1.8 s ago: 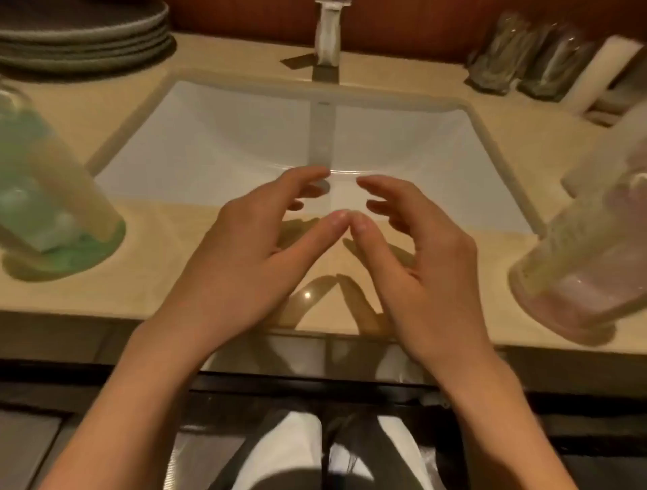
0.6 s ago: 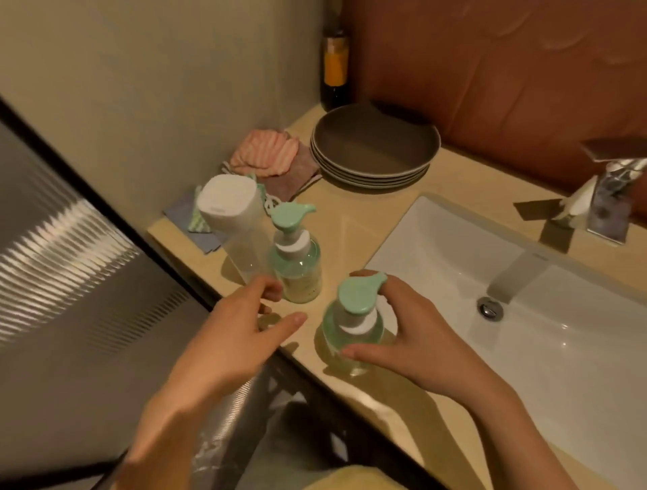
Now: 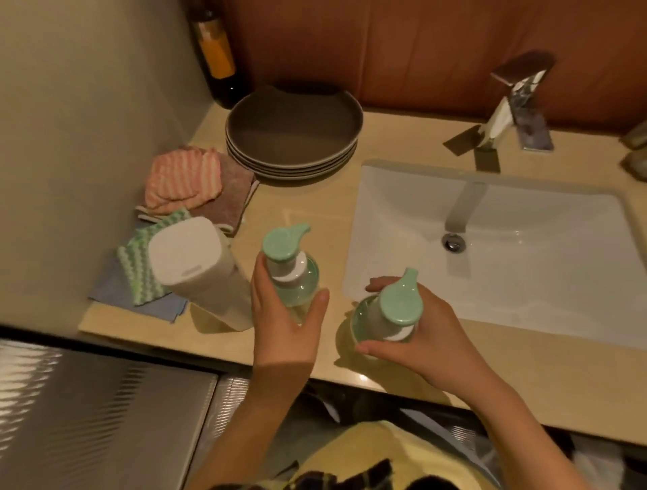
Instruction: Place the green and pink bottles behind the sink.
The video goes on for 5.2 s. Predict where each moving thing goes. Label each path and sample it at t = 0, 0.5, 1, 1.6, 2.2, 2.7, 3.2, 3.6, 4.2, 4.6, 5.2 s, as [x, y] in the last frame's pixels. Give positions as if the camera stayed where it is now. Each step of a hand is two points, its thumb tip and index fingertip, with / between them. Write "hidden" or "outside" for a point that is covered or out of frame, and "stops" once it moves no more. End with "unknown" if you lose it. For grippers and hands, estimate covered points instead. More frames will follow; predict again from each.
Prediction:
green pump bottle: [382, 319] [383, 296] [425, 174] [438, 115] [443, 111] [442, 117] stops
green pump bottle: [293, 277] [306, 260] [367, 169] [397, 114] [403, 107] [402, 117] stops
tall frosted bottle with white cap: [207, 277] [207, 277] [207, 277] [207, 277] [207, 277] [207, 277] [228, 278] [262, 235] [312, 165] [308, 172] [300, 203]
left hand: [326, 292]/[271, 244] [324, 252]/[294, 228] [385, 157]/[366, 131] [416, 93]/[400, 75] [423, 102]/[400, 64] [368, 121]/[334, 45] [237, 297]/[216, 200] [261, 233]/[266, 168] [306, 148]/[328, 104] [335, 140]/[327, 66] outside
right hand: [351, 352]/[364, 289] [358, 306]/[368, 269] [406, 160]/[425, 136] [423, 92]/[441, 85] [433, 115]/[470, 90] [342, 160]/[373, 94] [220, 329]/[196, 228] [233, 274]/[237, 213] [278, 182]/[300, 142] [295, 195]/[334, 126] [618, 338]/[642, 306]

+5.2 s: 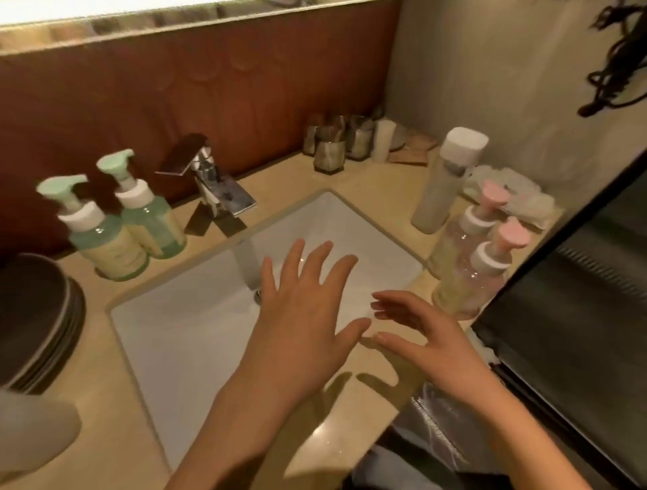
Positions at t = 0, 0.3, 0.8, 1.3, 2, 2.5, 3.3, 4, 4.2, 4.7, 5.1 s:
pink pump bottle: [475, 278] [475, 278] [487, 267] [465, 274] [284, 170] [262, 166] [265, 172] stops
pink pump bottle: [460, 237] [460, 237] [468, 226] [454, 222] [322, 154] [294, 153] stops
tall frosted bottle with white cap: [445, 182] [445, 182] [445, 182] [445, 182] [445, 182] [445, 182] [445, 182] [445, 182] [445, 172] [392, 158] [363, 142]
left hand: [375, 305]/[361, 236] [477, 266]/[461, 212] [523, 261]/[516, 230] [493, 267]/[474, 242] [300, 150]/[282, 155] [273, 140]/[250, 139] [360, 183]/[331, 162] [478, 168]/[451, 121] [479, 168]/[462, 120] [415, 153]/[403, 114] [381, 133]/[368, 98]
right hand: [372, 338]/[368, 295] [497, 327]/[485, 302] [498, 221]/[479, 202] [450, 219]/[448, 205] [304, 144]/[318, 132] [273, 140]/[283, 128] [352, 169]/[341, 157] [453, 218]/[456, 176] [440, 214]/[443, 162] [391, 189]/[387, 151] [359, 172]/[356, 144]

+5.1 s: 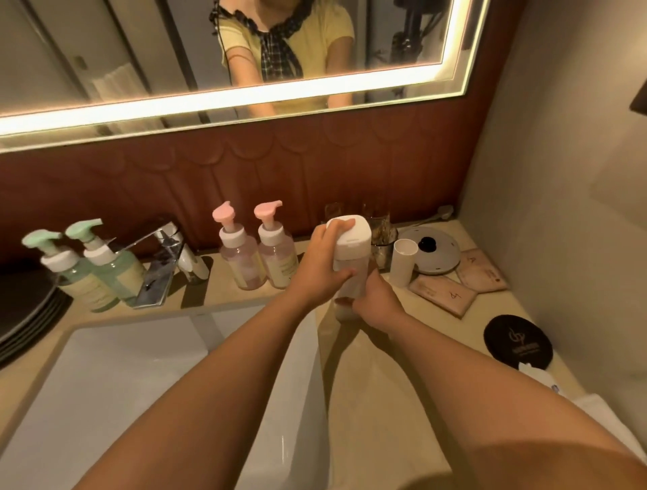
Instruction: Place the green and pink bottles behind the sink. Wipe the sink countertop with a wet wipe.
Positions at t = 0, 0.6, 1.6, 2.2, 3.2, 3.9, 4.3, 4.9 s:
white wet wipe: hidden hidden hidden hidden hidden [548, 464] [569, 461] [482, 477]
left hand: [357, 269]/[352, 222] [362, 260]/[349, 210] [524, 474]/[545, 436] outside/[537, 456] outside/[534, 454] outside/[534, 454] outside/[538, 459] [468, 451]/[476, 447]
right hand: [334, 298]/[357, 260] [346, 307]/[369, 252] outside/[568, 448] [557, 444]/[547, 432] [544, 435]/[543, 446] [536, 437]/[584, 485] [571, 424]/[608, 476] [499, 458]/[520, 473]

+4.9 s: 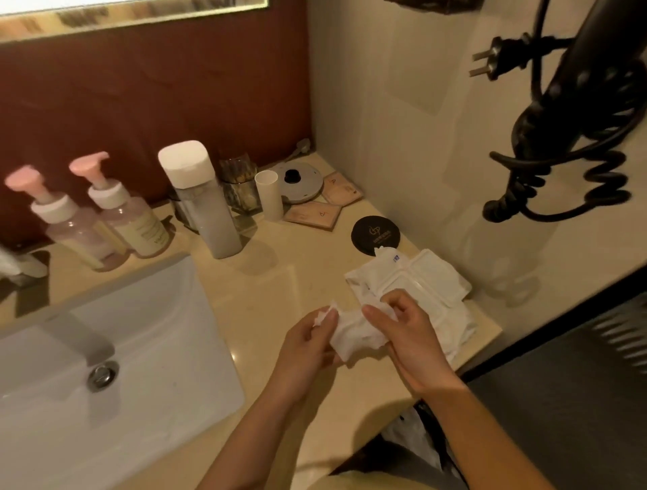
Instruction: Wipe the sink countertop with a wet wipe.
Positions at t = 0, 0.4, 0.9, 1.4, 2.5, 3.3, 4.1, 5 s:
white wet wipe: [354, 329] [310, 380] [305, 360] [287, 383] [243, 363] [226, 292] [284, 266] [293, 278]
left hand: [340, 314]/[349, 313] [290, 372]/[294, 365] [234, 393]/[240, 381] [219, 411]/[224, 395] [195, 390]/[200, 376] [219, 387]/[223, 367] [229, 398]/[235, 362] [231, 397]/[240, 366]
right hand: [361, 309]/[378, 314] [306, 389]/[313, 354] [304, 365]/[299, 364] [300, 428]/[275, 370] [250, 422]/[239, 365] [212, 339]/[212, 298] [268, 320]/[276, 269] [266, 318]/[285, 269]

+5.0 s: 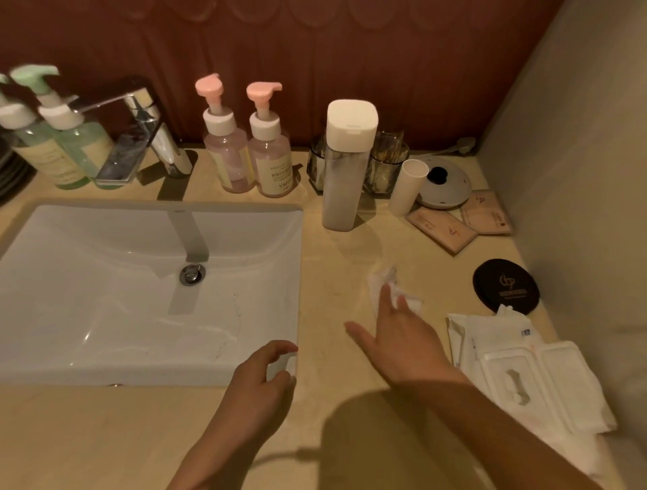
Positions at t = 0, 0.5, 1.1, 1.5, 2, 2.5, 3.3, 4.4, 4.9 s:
white wet wipe: [392, 291] [357, 275] [421, 262] [356, 266] [415, 317] [378, 262] [396, 313] [320, 379] [418, 437]
left hand: [283, 370]/[303, 348] [294, 367]/[304, 349] [306, 367]/[307, 343] [302, 363]/[310, 343] [298, 364]/[309, 353] [300, 367]/[310, 356] [296, 372]/[309, 361] [259, 370]/[286, 371] [266, 370]/[287, 364]
right hand: [348, 318]/[387, 276] [316, 309]/[351, 261] [374, 287]/[414, 251] [316, 304]/[343, 257] [360, 336]/[409, 296] [337, 286]/[369, 249] [349, 332]/[391, 294] [269, 414]/[311, 359] [382, 487]/[411, 414]

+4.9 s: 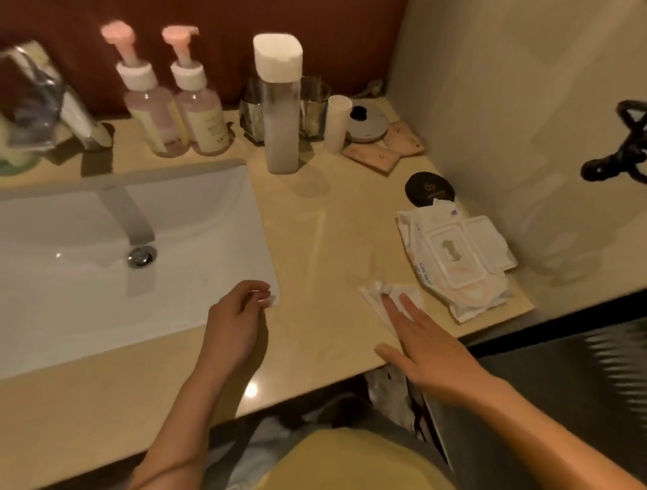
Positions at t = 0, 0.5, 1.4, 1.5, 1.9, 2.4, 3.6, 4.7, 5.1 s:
white wet wipe: [392, 300] [224, 337] [90, 450] [102, 453] [269, 350] [112, 442] outside outside outside
left hand: [254, 295]/[271, 285] [142, 414]/[82, 420] outside/[7, 484] outside/[0, 481] [5, 480]/outside [28, 487]/outside outside outside outside
right hand: [374, 344]/[383, 287] [247, 396]/[223, 332] outside outside/[84, 485] [317, 400]/[277, 358] outside/[96, 444] outside outside outside

